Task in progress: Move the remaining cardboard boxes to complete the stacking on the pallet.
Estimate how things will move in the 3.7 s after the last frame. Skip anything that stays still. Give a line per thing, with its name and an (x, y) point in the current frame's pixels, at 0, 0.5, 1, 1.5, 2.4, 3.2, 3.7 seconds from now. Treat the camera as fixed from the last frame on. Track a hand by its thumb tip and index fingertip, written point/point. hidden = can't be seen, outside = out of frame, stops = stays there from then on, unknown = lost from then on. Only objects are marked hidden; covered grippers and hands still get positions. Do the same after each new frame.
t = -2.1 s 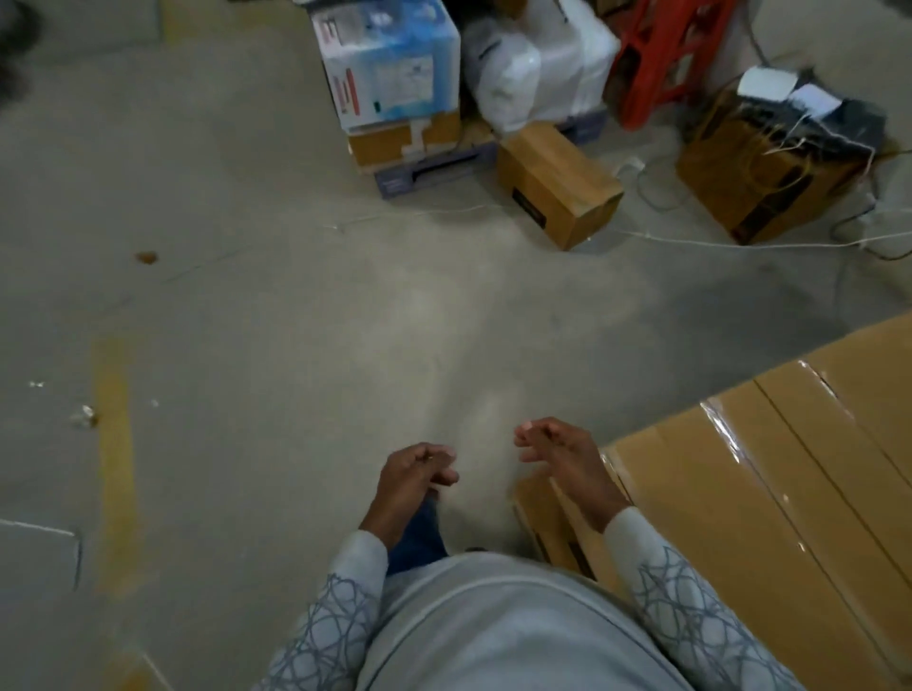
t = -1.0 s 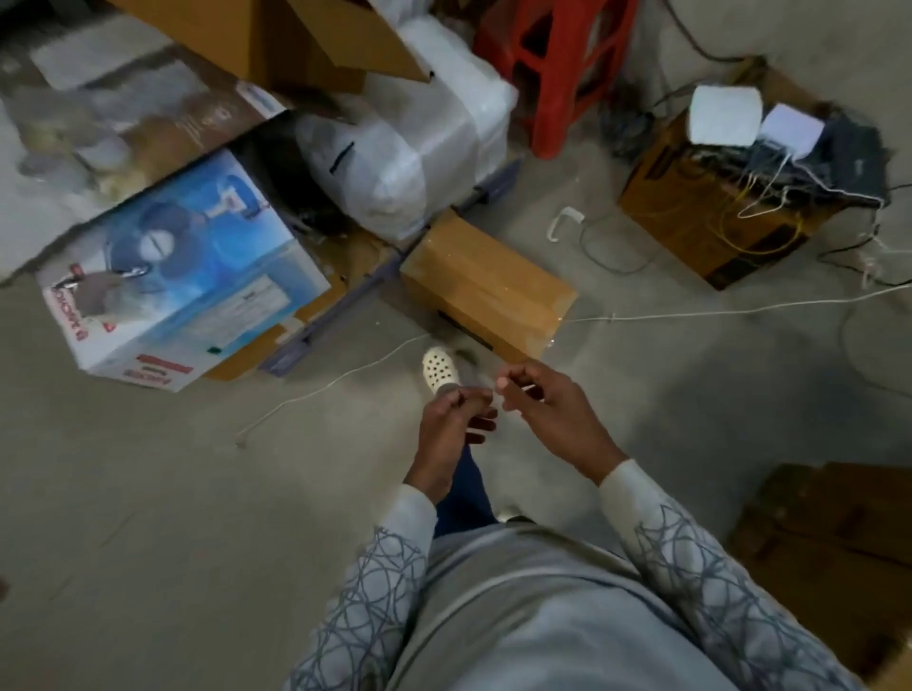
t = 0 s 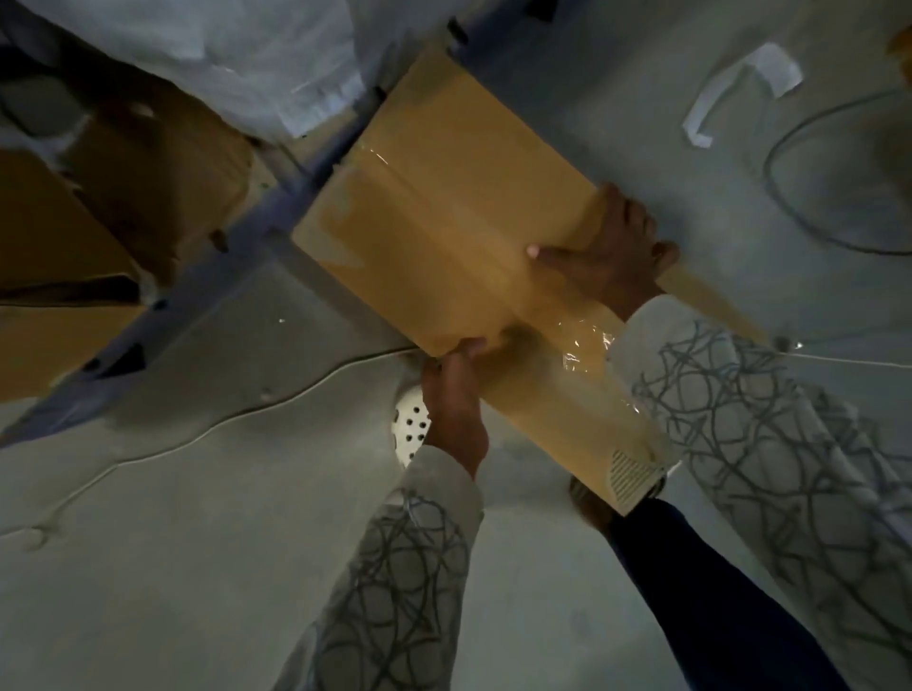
brown taped cardboard box: (499, 278) (823, 305) hidden hidden hidden hidden outside
right hand: (529, 252)/(606, 189) outside unknown

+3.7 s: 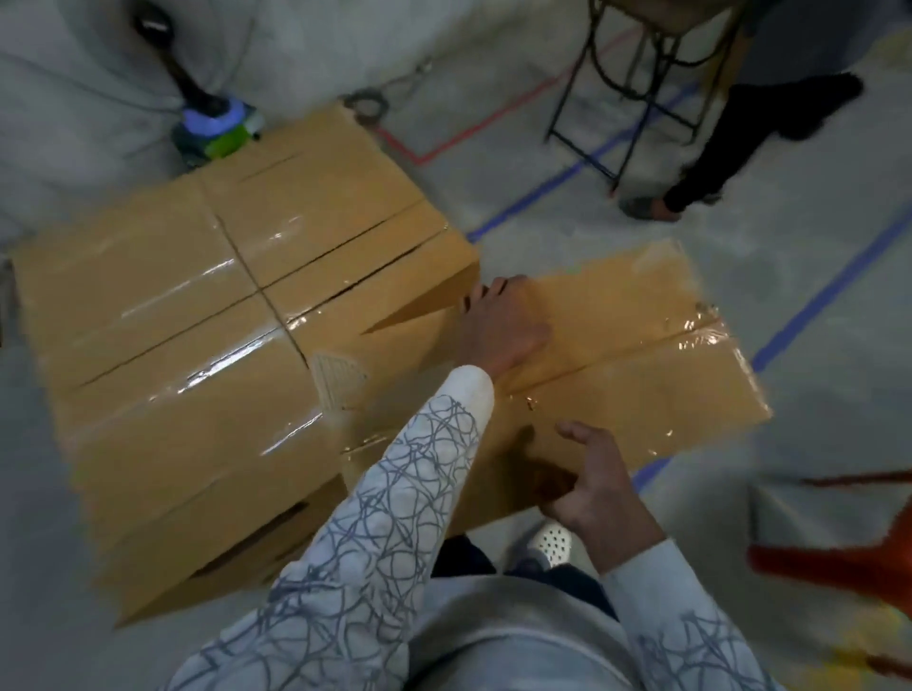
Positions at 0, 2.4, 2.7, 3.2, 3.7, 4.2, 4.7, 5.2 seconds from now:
brown taped cardboard box: (534, 388) (424, 352) (417, 353) (407, 353) (418, 355) (435, 344) stops
left hand: (543, 333)/(526, 280) (429, 390)/(433, 388) (416, 392)/(420, 395) (404, 396)/(397, 416) (489, 337)/(462, 328) (482, 372)/(455, 336) (477, 374)/(451, 342) (392, 419)/(379, 433)
right hand: (552, 426)/(551, 435) (389, 333)/(386, 324) (382, 336)/(377, 324) (434, 349)/(425, 346) (488, 308)/(503, 282) (487, 312)/(500, 282) (485, 317)/(501, 284) (486, 321)/(503, 288)

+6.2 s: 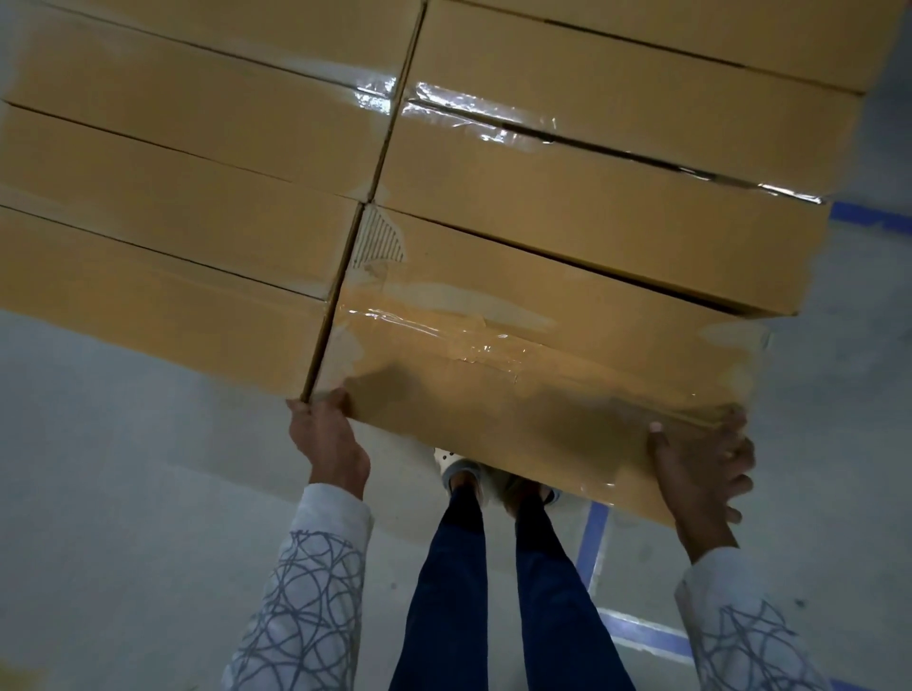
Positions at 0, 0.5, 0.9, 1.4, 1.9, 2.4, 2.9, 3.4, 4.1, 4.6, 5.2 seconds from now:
brown taped cardboard box: (539, 363) (500, 351) (506, 353) (505, 353) (521, 357) (516, 347) (526, 368) (510, 373) (515, 377) (512, 387) (509, 372)
left hand: (347, 393)/(313, 396) (369, 399)/(350, 397) (617, 529)/(608, 426) (584, 499)/(594, 396) (595, 497)/(498, 441) (642, 471)/(553, 459) (800, 380)/(756, 345) (772, 344)/(757, 330) (787, 335)/(768, 323) (794, 339)/(764, 325) (865, 99)/(815, 108)
right hand: (651, 426)/(743, 418) (658, 417)/(751, 414) (727, 326)/(812, 299) (726, 337)/(799, 301) (699, 359)/(774, 303) (719, 377)/(777, 308) (783, 367)/(766, 322) (784, 300)/(758, 304) (789, 317)/(760, 310) (795, 312)/(771, 310) (875, 67)/(844, 51)

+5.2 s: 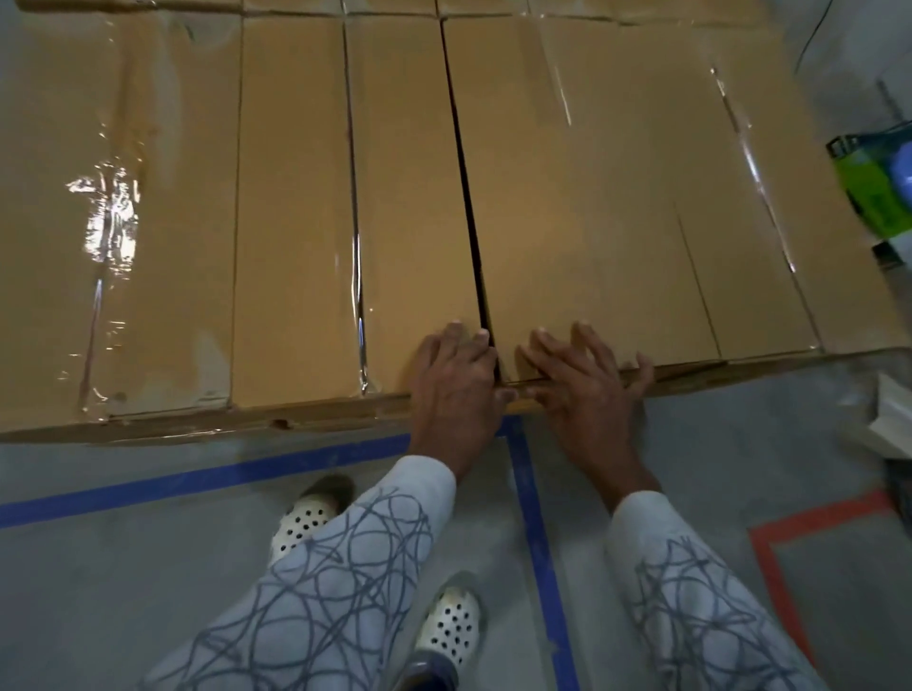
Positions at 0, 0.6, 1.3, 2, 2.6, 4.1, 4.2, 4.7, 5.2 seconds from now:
left hand: (506, 396)/(482, 356) (490, 397)/(479, 364) (588, 375)/(578, 340) (715, 357)/(706, 343) (733, 427)/(724, 377) outside outside outside outside
right hand: (535, 387)/(529, 344) (529, 373)/(513, 344) (639, 384)/(617, 333) (761, 376)/(725, 342) (739, 403)/(710, 372) outside outside outside outside

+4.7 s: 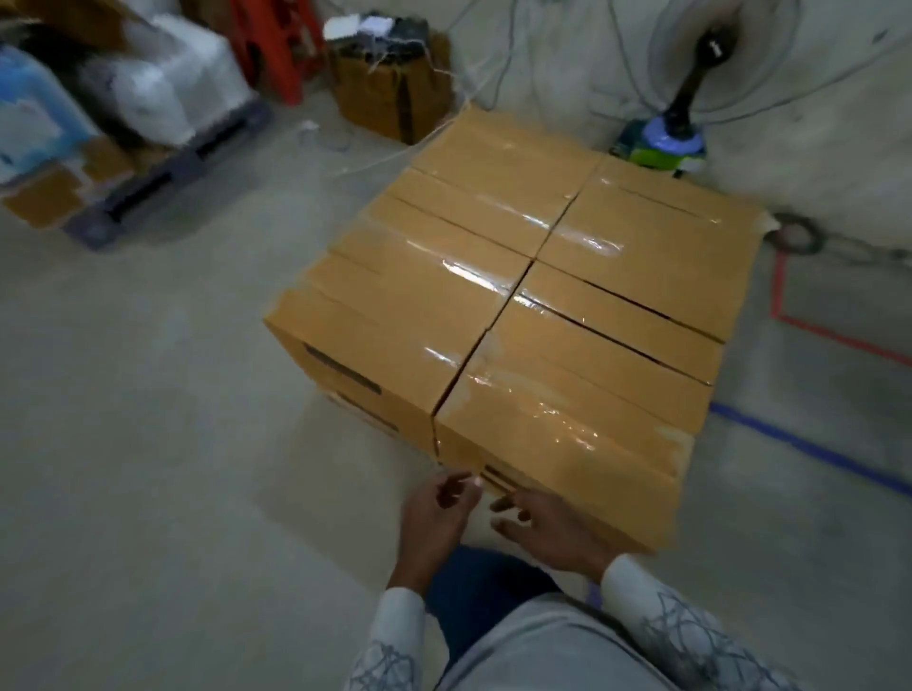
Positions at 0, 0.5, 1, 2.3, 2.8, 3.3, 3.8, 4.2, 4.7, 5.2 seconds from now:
left hand: (480, 484)/(476, 474) (365, 339)/(368, 339) (323, 316)/(310, 275) (325, 321)/(322, 274) (309, 312)/(326, 280) (383, 258)/(352, 236) (373, 265)/(356, 226) (374, 254)/(363, 230) (374, 268)/(368, 231) (373, 271)/(367, 235)
right hand: (496, 521)/(490, 507) (376, 340)/(388, 339) (389, 355)/(419, 365) (375, 364)/(434, 372) (338, 336)/(376, 339) (446, 282)/(479, 286) (459, 295)/(507, 309) (454, 298)/(508, 313) (449, 299)/(503, 305) (448, 300)/(501, 305)

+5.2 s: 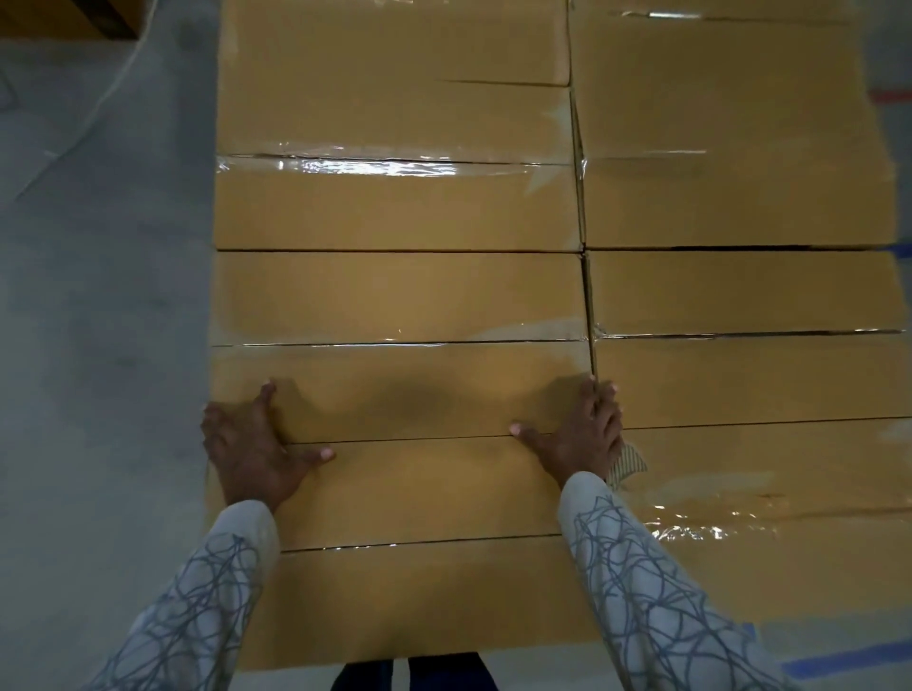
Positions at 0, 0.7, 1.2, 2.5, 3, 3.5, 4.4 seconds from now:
left hand: (336, 449)/(267, 381) (342, 456)/(303, 398) outside (455, 586)/(449, 599) (432, 596)/(415, 591) (350, 604)/(276, 591) (274, 592)/(264, 574)
right hand: (509, 425)/(594, 380) (555, 524)/(604, 476) outside (461, 605)/(475, 604) (488, 609)/(530, 600) (507, 582)/(559, 565) (509, 586)/(556, 570)

